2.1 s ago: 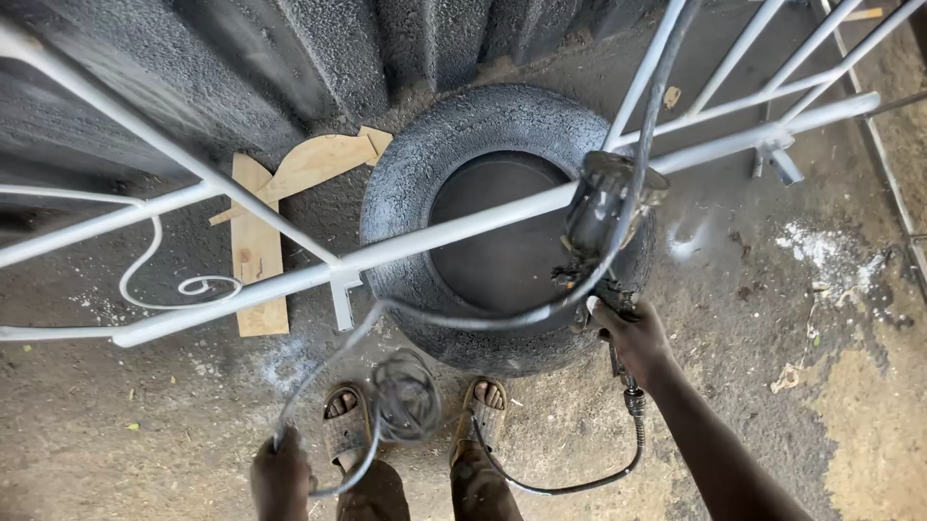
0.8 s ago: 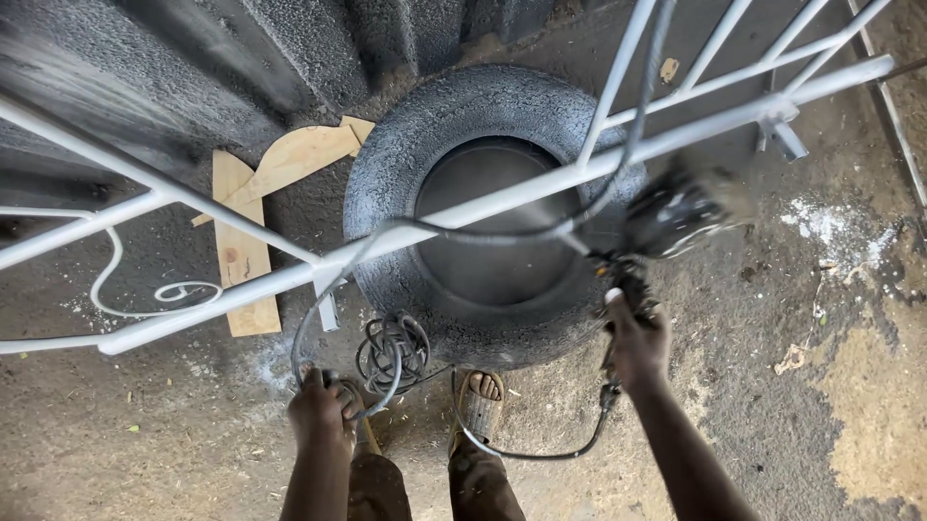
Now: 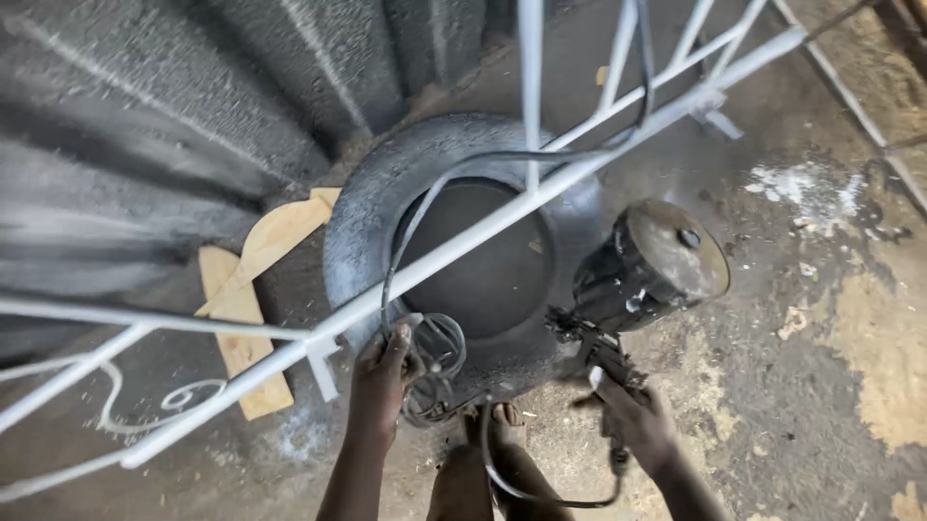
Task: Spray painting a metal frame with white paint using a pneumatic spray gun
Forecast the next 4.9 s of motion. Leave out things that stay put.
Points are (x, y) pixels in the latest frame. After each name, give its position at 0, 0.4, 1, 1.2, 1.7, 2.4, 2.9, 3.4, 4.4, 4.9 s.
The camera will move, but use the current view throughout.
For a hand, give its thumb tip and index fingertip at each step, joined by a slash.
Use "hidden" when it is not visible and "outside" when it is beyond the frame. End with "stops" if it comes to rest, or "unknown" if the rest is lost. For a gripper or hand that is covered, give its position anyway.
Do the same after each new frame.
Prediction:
black paint spray gun with cup: (616, 304) (724, 243) (771, 177) (708, 216) (839, 145) (818, 136) (808, 115) (693, 169) outside outside
coiled grey-black air hose: (385, 301) (491, 220) (557, 194) (548, 207) (577, 193) (567, 199) (548, 209) (524, 216) (597, 187) (596, 184)
left hand: (403, 331)/(415, 318) (513, 239)/(515, 254) (561, 214)/(580, 236) (549, 227)/(570, 246) (579, 214)/(598, 237) (571, 223)/(589, 246) (551, 233)/(571, 255) (528, 241)/(544, 263) (600, 209)/(616, 235) (598, 207)/(615, 229)
right hand: (596, 377)/(576, 363) (695, 302)/(680, 312) (745, 226)/(738, 239) (707, 273)/(708, 288) (805, 195)/(800, 205) (797, 192)/(785, 201) (787, 175)/(776, 193) (703, 230)/(692, 257) (926, 67)/(916, 73) (910, 129)/(892, 148)

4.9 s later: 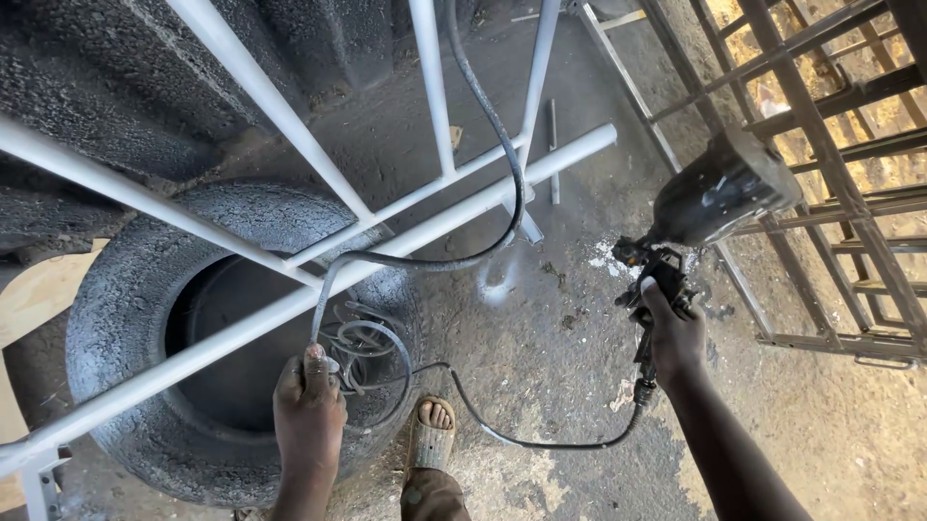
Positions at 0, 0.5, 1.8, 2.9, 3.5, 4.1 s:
black paint spray gun with cup: (678, 229) (737, 207) (662, 240) (656, 250) (537, 306) (487, 300)
coiled grey-black air hose: (317, 321) (338, 318) (345, 314) (339, 327) (342, 333) (256, 403)
left hand: (315, 350)/(330, 378) (336, 347)/(346, 376) (342, 341)/(354, 370) (338, 354)/(353, 380) (339, 360)/(352, 389) (251, 434)/(279, 455)
right hand: (647, 284)/(639, 296) (684, 249)/(683, 245) (642, 302)/(630, 312) (633, 308)/(617, 333) (537, 372)/(527, 393) (479, 377)/(471, 375)

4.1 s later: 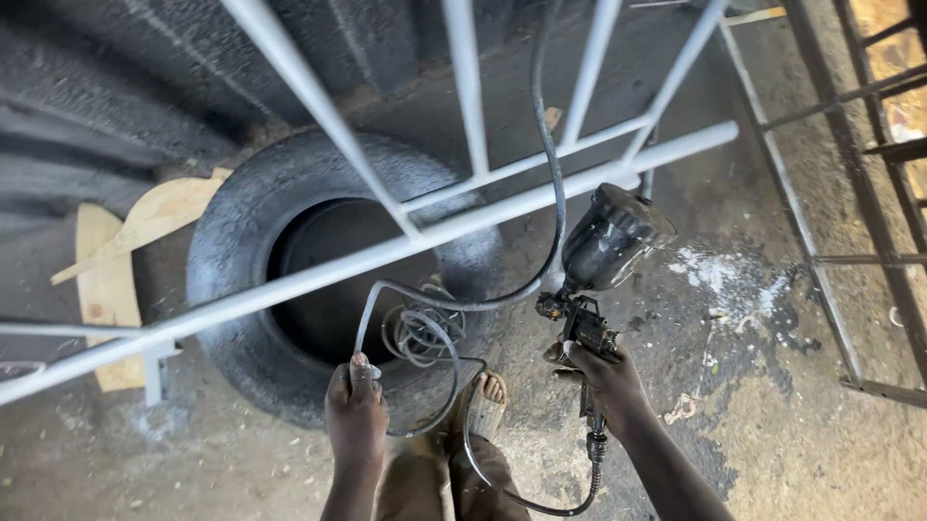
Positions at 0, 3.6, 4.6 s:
black paint spray gun with cup: (588, 275) outside hidden
coiled grey-black air hose: (362, 330) outside hidden
left hand: (355, 357)/(376, 381) outside unknown
right hand: (569, 349)/(559, 346) (681, 128)/(655, 104) unknown

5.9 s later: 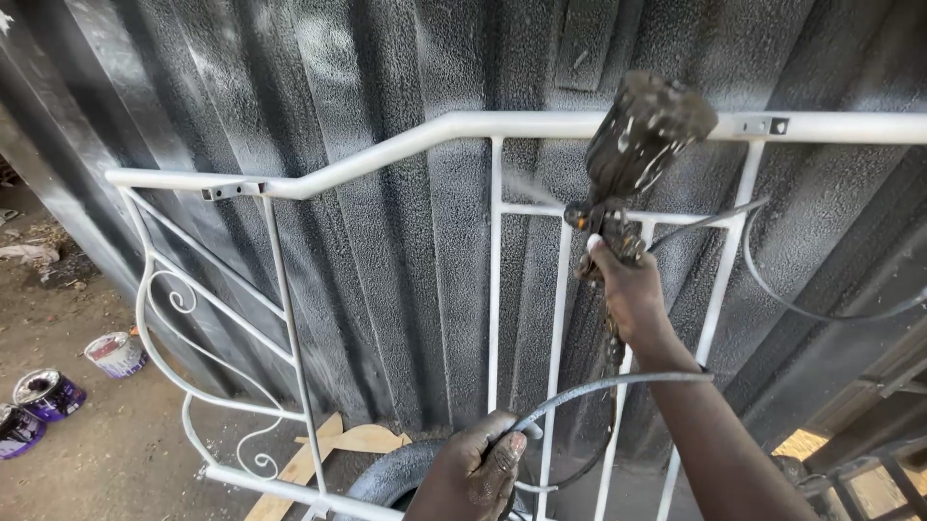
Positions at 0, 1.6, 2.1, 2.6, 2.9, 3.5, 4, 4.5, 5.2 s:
black paint spray gun with cup: (620, 181) (486, 361) (463, 384) (445, 400) (477, 375) (457, 260) (448, 249) (425, 195) (446, 332)
coiled grey-black air hose: (539, 412) (449, 511) (549, 362) (376, 199) (270, 223) (263, 128) (266, 112) (282, 120) (304, 145)
left hand: (525, 439)/(541, 444) (414, 505)/(411, 507) (481, 469)/(496, 412) (275, 326)/(260, 318) (235, 252)/(281, 247) (247, 139)/(251, 158) (250, 120)/(260, 143) (268, 131)/(271, 149) (291, 156)/(289, 170)
right hand: (596, 249)/(591, 250) (466, 423)/(454, 420) unknown

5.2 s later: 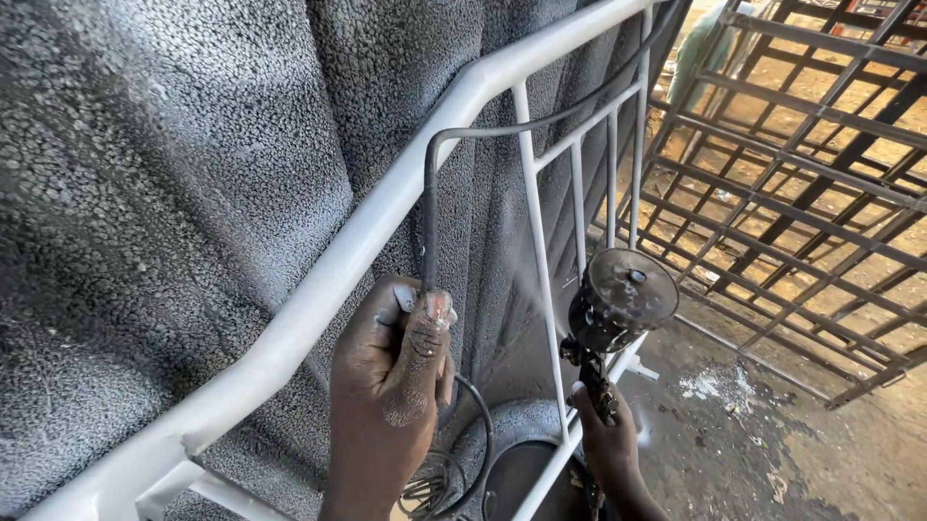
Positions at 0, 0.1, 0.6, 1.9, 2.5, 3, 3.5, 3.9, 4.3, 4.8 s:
black paint spray gun with cup: (604, 330) (612, 317) (646, 233) (613, 436) (611, 458) (628, 388) (658, 225) (715, 130) (775, 79) (739, 3)
coiled grey-black air hose: (430, 263) (435, 262) (446, 276) (531, 430) (521, 437) (510, 445) (541, 391) (583, 318) (694, 167) (615, 34)
left hand: (441, 303)/(441, 335) (443, 302)/(442, 335) (454, 314)/(459, 342) (539, 448)/(536, 468) unknown
right hand: (580, 386)/(576, 396) (581, 377)/(573, 385) (601, 295)/(597, 288) (594, 476)/(593, 475) (595, 495)/(595, 505) (607, 439)/(603, 437) (628, 299)/(615, 314) (678, 224)/(651, 214) (774, 110)/(763, 119) (745, 47)/(742, 58)

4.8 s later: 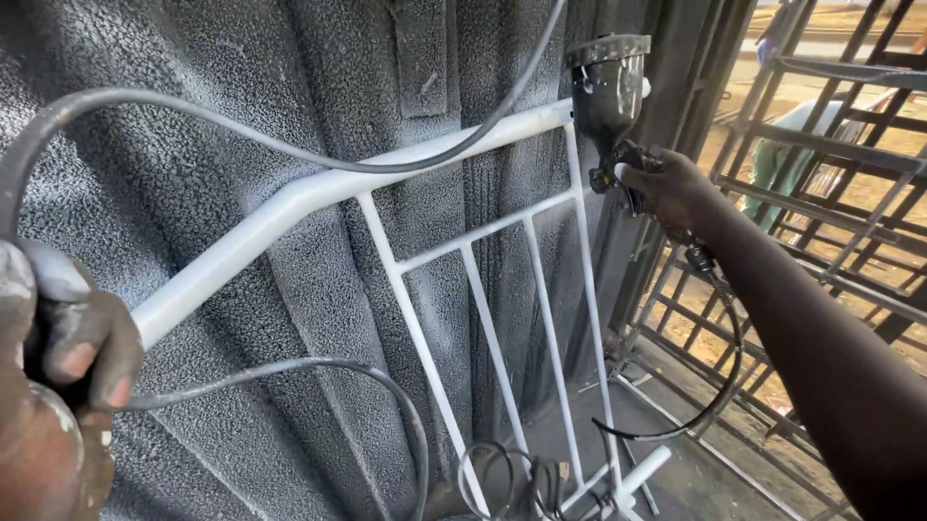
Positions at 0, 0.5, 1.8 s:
black paint spray gun with cup: (611, 130) (618, 100) (558, 120)
coiled grey-black air hose: (9, 203) (111, 414) (85, 430)
left hand: (11, 259)/(56, 301) outside/(4, 409) outside
right hand: (623, 171)/(629, 181) (626, 144)/(629, 153) (588, 160)/(590, 174)

